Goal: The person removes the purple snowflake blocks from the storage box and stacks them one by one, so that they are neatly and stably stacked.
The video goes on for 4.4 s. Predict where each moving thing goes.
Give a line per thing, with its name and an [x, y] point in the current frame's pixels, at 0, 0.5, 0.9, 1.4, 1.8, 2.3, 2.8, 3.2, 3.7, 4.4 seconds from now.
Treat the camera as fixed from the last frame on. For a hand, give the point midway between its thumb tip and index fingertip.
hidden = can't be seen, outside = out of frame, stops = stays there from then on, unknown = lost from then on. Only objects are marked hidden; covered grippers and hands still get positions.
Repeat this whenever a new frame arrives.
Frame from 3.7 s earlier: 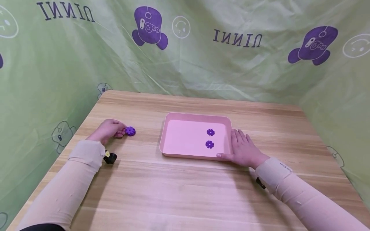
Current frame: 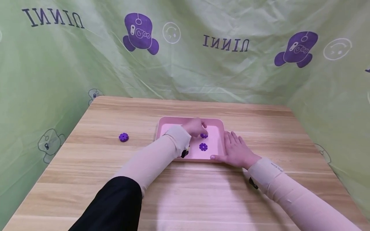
purple snowflake block: [204, 135] [206, 135] [204, 134] [195, 124] [188, 121] [176, 117] [164, 117] [154, 117] [145, 118] [130, 125]
left hand: [207, 133] [204, 137] [204, 135] [194, 124] [186, 120] [173, 116] [160, 115] [150, 115] [141, 117] [127, 124]

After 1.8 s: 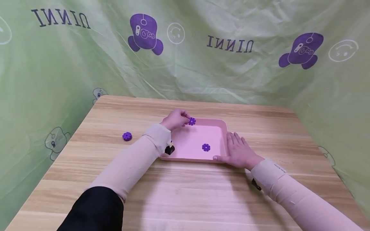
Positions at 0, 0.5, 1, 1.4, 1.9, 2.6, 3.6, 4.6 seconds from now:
purple snowflake block: [191, 121] [180, 117] [167, 117] [158, 116] [149, 118] [134, 125] [126, 133] [127, 135]
left hand: [189, 120] [176, 116] [164, 115] [154, 115] [145, 116] [130, 124] [122, 131] [120, 133]

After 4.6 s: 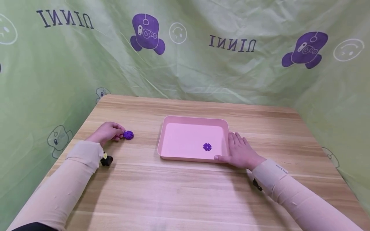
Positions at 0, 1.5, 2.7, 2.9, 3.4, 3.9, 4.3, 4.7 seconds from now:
purple snowflake block: [207, 147] [207, 147] [207, 147] [207, 147] [207, 147] [210, 148] [207, 146] [201, 134]
left hand: [122, 132] [147, 117] [195, 127] [203, 133] [209, 147] [209, 148] [207, 142] [199, 133]

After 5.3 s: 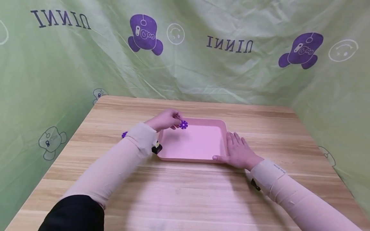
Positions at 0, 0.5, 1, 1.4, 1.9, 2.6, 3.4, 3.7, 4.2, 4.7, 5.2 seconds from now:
purple snowflake block: [183, 124] [162, 120] [146, 119] [137, 119] [127, 128] [125, 133] [126, 134] stops
left hand: [181, 123] [159, 117] [142, 117] [133, 118] [123, 126] [120, 131] [121, 133] [124, 133] [127, 135] [131, 139] [130, 139]

